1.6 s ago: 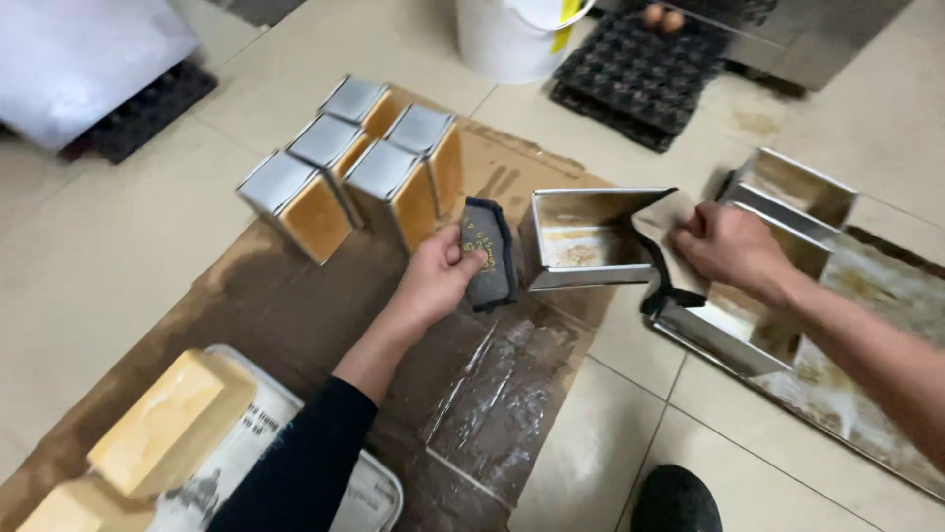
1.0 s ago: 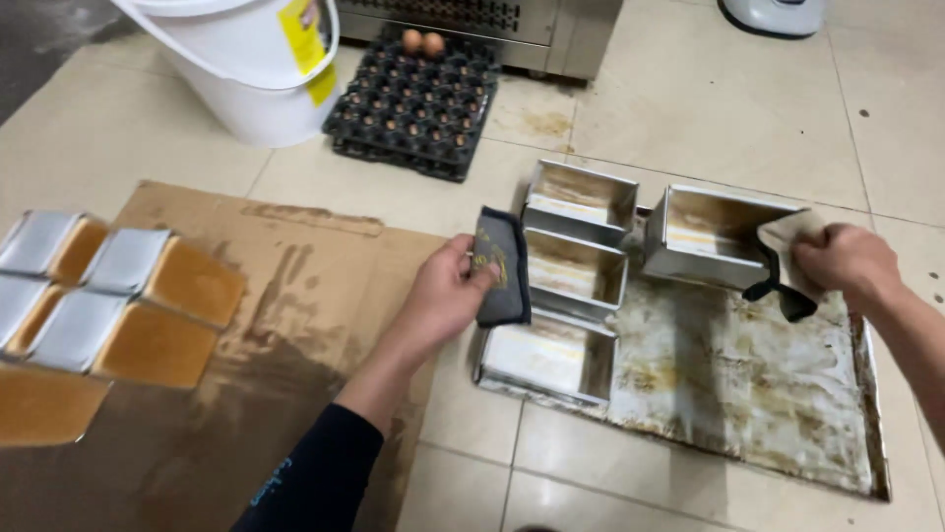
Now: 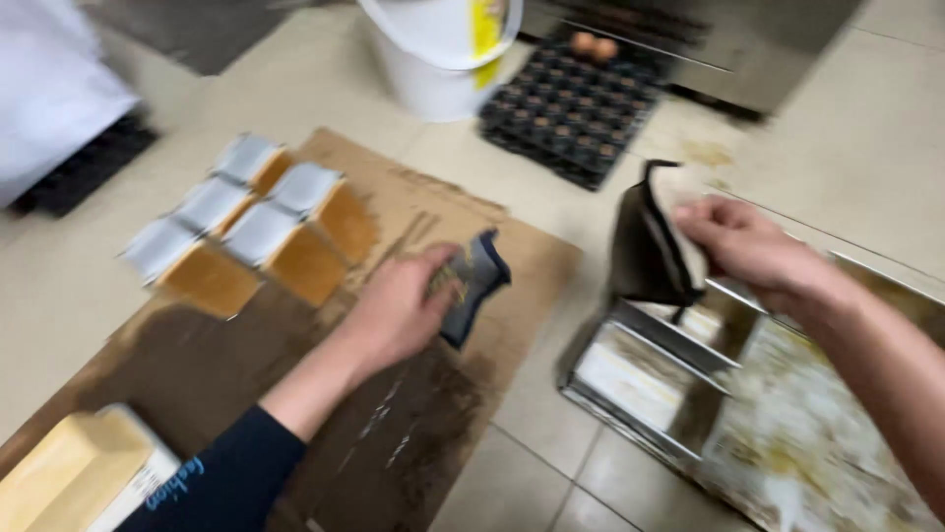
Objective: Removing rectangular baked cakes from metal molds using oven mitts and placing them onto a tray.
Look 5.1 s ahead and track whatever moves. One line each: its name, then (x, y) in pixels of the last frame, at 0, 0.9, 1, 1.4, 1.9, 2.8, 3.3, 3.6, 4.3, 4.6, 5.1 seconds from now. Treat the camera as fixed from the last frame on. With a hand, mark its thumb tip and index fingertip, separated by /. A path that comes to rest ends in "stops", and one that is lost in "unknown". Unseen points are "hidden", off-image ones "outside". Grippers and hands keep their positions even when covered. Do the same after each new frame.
gray pot holder with yellow print: (474, 285) (123, 408) (135, 400) (194, 448) (94, 412) (223, 471) outside outside outside (176, 454) (219, 426)
beige pot holder with black trim: (657, 236) (216, 270) (212, 290) (315, 379) (235, 311) (329, 390) outside outside outside (369, 360) (361, 385)
metal loaf mold: (278, 247) (214, 333) (224, 343) (290, 404) (203, 349) (291, 428) outside outside outside (283, 432) (277, 406)
golden rectangular cake: (307, 266) (265, 346) (275, 349) (341, 429) (351, 432) (367, 437) outside outside outside stops
left hand: (451, 283)/(455, 253) (110, 414)/(116, 420) (123, 401)/(128, 409) (184, 449)/(186, 441) (86, 421)/(79, 398) (212, 467)/(216, 481) outside outside outside (160, 461)/(151, 442) (212, 431)/(211, 415)
right hand: (678, 216)/(674, 227) (218, 262)/(234, 251) (210, 284)/(229, 272) (304, 374)/(333, 362) (227, 311)/(250, 301) (302, 379)/(331, 376) outside outside outside (359, 351)/(364, 358) (352, 372)/(372, 365)

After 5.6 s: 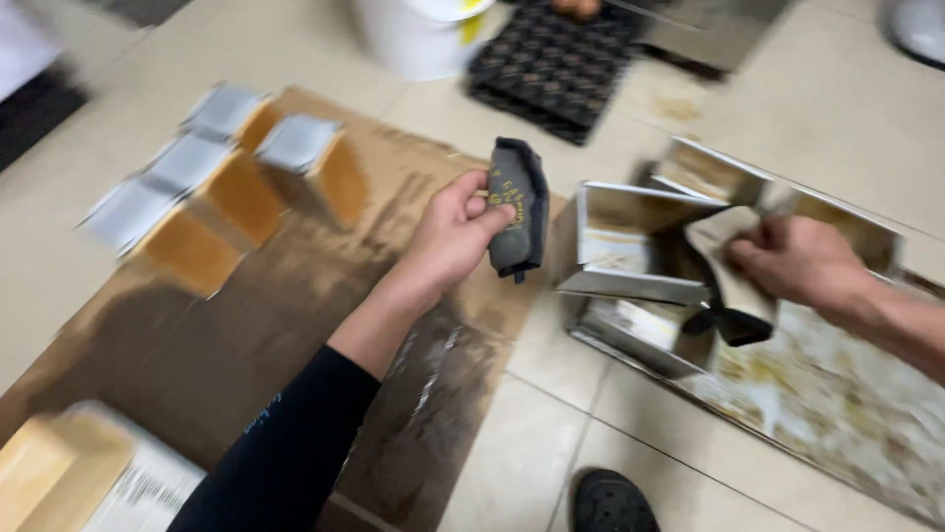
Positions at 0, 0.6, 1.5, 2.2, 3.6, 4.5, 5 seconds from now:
gray pot holder with yellow print: (517, 207) (647, 243) (393, 193) (290, 292) (292, 446) outside outside
beige pot holder with black trim: (732, 273) (884, 344) (598, 165) (346, 151) (393, 335) (70, 527) (51, 508)
metal loaf mold: (635, 244) (815, 298) (839, 271) stops
metal loaf mold: (310, 166) (310, 166) (310, 166) (321, 232) (378, 377) (107, 511) (52, 498)
golden rectangular cake: (343, 180) (343, 180) (343, 180) (347, 235) (399, 404) (235, 476) (114, 529)
left hand: (506, 204)/(511, 180) (644, 241)/(643, 223) (385, 199)/(372, 173) (268, 295)/(263, 274) (284, 434)/(296, 440) outside outside
right hand: (733, 250)/(751, 256) (894, 322)/(917, 337) (612, 136)/(597, 125) (336, 138)/(342, 131) (380, 330)/(397, 329) outside/(48, 504) (62, 525)/(46, 480)

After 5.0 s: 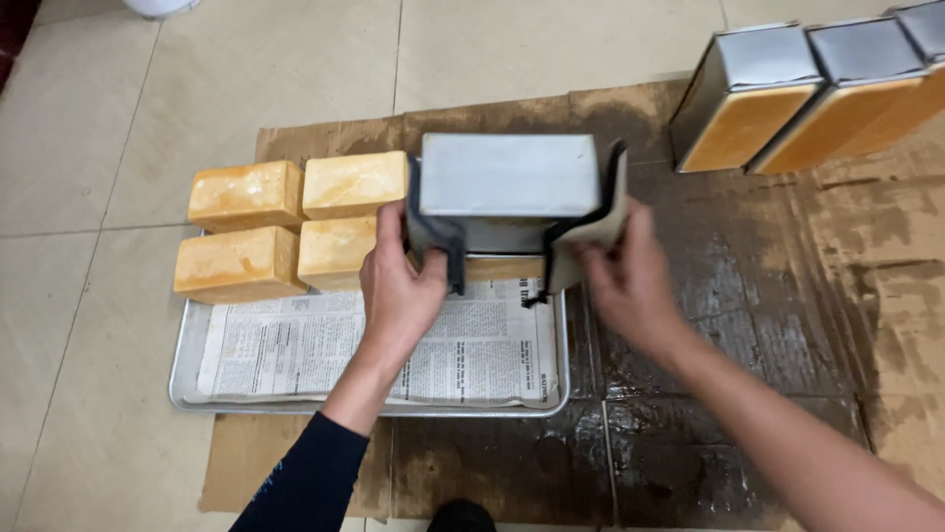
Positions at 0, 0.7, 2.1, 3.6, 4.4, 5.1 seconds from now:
gray pot holder with yellow print: (433, 233) (656, 307) outside (601, 64) (738, 278) (741, 356)
beige pot holder with black trim: (591, 229) (836, 396) outside (814, 186) (890, 336) (883, 413)
metal loaf mold: (508, 189) (737, 360) outside hidden hidden hidden
metal loaf mold: (746, 98) (746, 98) hidden (641, 103) (776, 326) (792, 380)
golden rectangular cake: (746, 129) (746, 129) hidden (636, 129) (699, 259) (780, 422)
left hand: (430, 257)/(417, 223) (653, 305)/(654, 292) outside (596, 55)/(596, 64) (739, 270)/(730, 261) (748, 352)/(728, 345)
right hand: (586, 246)/(606, 209) (848, 377)/(836, 380) outside (828, 163)/(812, 172) (907, 319)/(921, 330) (902, 399)/(889, 412)

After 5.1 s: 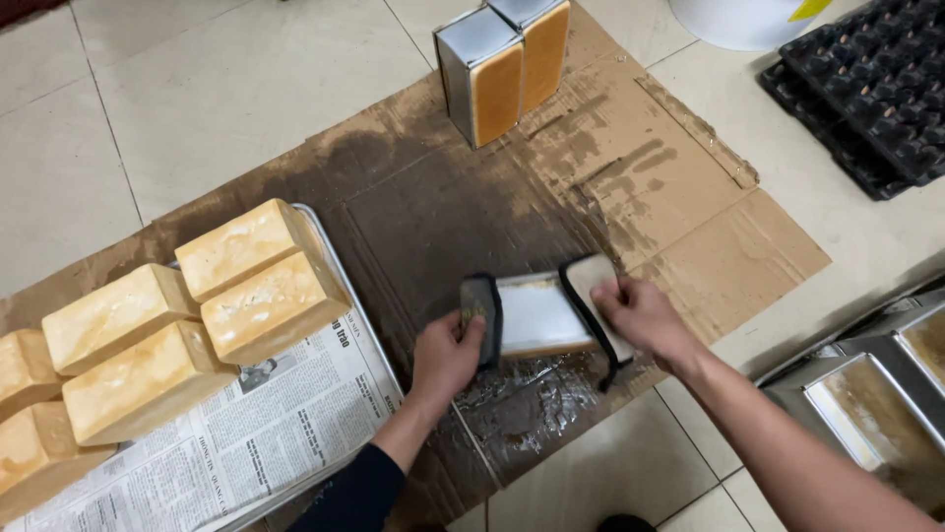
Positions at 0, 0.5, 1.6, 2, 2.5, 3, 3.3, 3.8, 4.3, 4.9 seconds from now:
gray pot holder with yellow print: (481, 321) (465, 310) (528, 279) (466, 250) (462, 225) (463, 309) (476, 310) (159, 501) outside outside
beige pot holder with black trim: (596, 306) (598, 294) (591, 270) (634, 267) (587, 217) (618, 291) (597, 280) (248, 403) outside outside
metal loaf mold: (539, 313) (525, 295) (564, 289) (536, 262) (522, 221) (535, 295) (532, 294) (196, 454) outside outside
golden rectangular cake: (546, 350) hidden (571, 323) (539, 295) (529, 264) (539, 331) (545, 329) (242, 484) (125, 529) outside
left hand: (479, 317)/(474, 316) (460, 305)/(455, 311) (520, 272)/(509, 277) (468, 252)/(462, 242) (459, 222)/(453, 226) (463, 300)/(468, 310) (480, 294)/(469, 309) (158, 500)/(155, 482) outside outside
right hand: (598, 290)/(602, 301) (591, 279)/(612, 306) (589, 252)/(597, 269) (632, 251)/(629, 265) (593, 202)/(599, 235) (613, 278)/(622, 295) (591, 265)/(593, 277) (243, 406)/(266, 378) outside (1, 489)/(12, 479)

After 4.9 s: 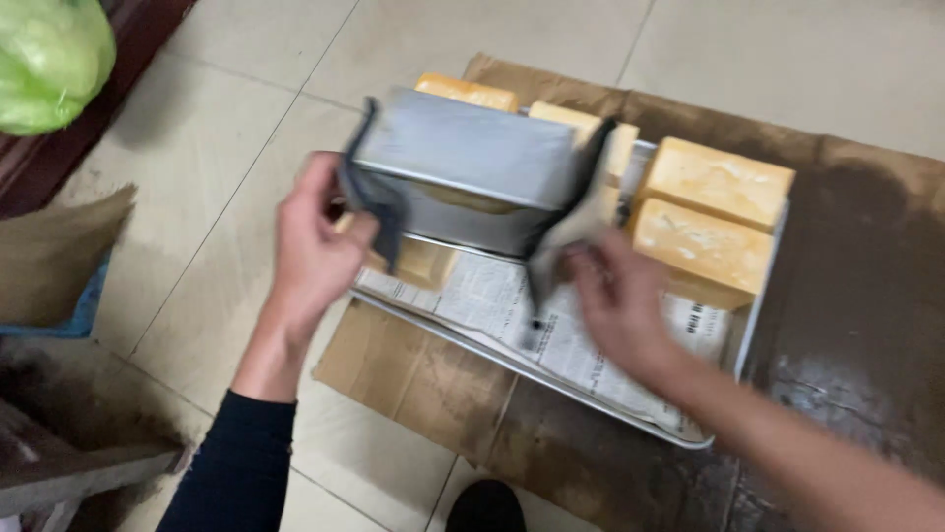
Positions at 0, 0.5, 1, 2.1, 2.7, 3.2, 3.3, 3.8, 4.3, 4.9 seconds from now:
gray pot holder with yellow print: (371, 192) (833, 393) (858, 439) hidden outside outside outside outside outside (930, 276)
beige pot holder with black trim: (576, 222) outside outside hidden outside hidden hidden outside outside outside
metal loaf mold: (465, 170) (896, 487) (916, 481) hidden outside hidden hidden hidden hidden hidden
metal loaf mold: outside outside outside outside outside outside outside outside outside (897, 268)
golden rectangular cake: outside outside outside outside outside outside outside outside outside (916, 307)
left hand: (367, 212)/(362, 174) (836, 381)/(831, 380) (864, 437)/(870, 422) unknown
right hand: (574, 257)/(571, 252) outside outside unknown

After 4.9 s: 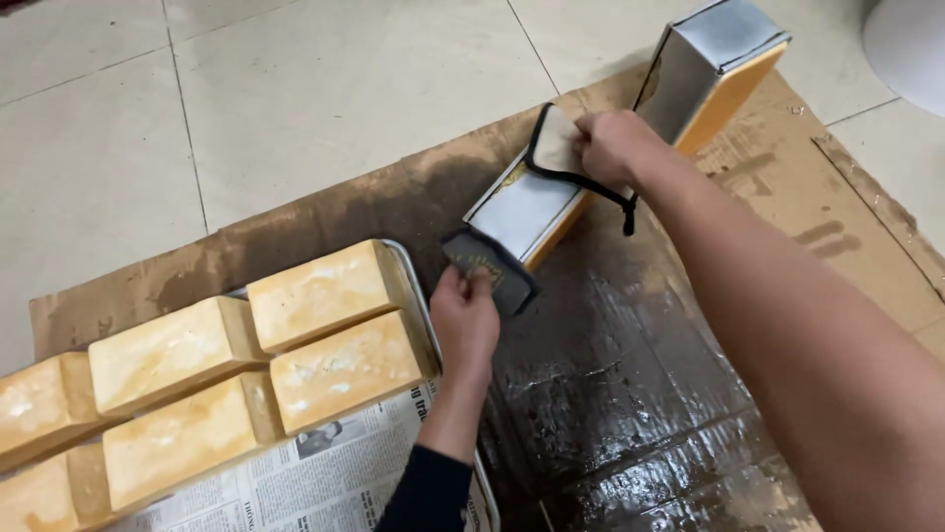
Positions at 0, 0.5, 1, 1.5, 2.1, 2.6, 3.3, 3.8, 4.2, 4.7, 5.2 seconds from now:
gray pot holder with yellow print: (492, 272) (535, 429) (582, 404) (579, 470) outside (768, 510) (703, 428) (605, 456) outside outside outside
beige pot holder with black trim: (561, 148) (709, 418) (829, 383) (725, 431) (798, 488) (851, 468) (895, 420) (779, 476) outside outside outside
metal loaf mold: (527, 210) (603, 390) (654, 321) (624, 405) (688, 452) (737, 430) (729, 361) (658, 425) (467, 491) outside (184, 484)
golden rectangular cake: (558, 231) (611, 435) (622, 446) (635, 458) (708, 531) (757, 510) (713, 507) (686, 505) outside outside outside
left hand: (477, 265)/(477, 264) (532, 423)/(523, 407) (594, 405)/(565, 380) (581, 467)/(556, 448) outside/(684, 492) (764, 515)/(736, 468) (718, 434)/(682, 388) (617, 444)/(583, 434) outside outside outside
right hand: (577, 144)/(574, 137) (703, 411)/(703, 410) (850, 380)/(818, 371) (724, 424)/(727, 431) (812, 466)/(806, 469) (867, 448)/(859, 462) (917, 415)/(904, 427) (783, 461)/(764, 464) outside/(584, 524) outside outside

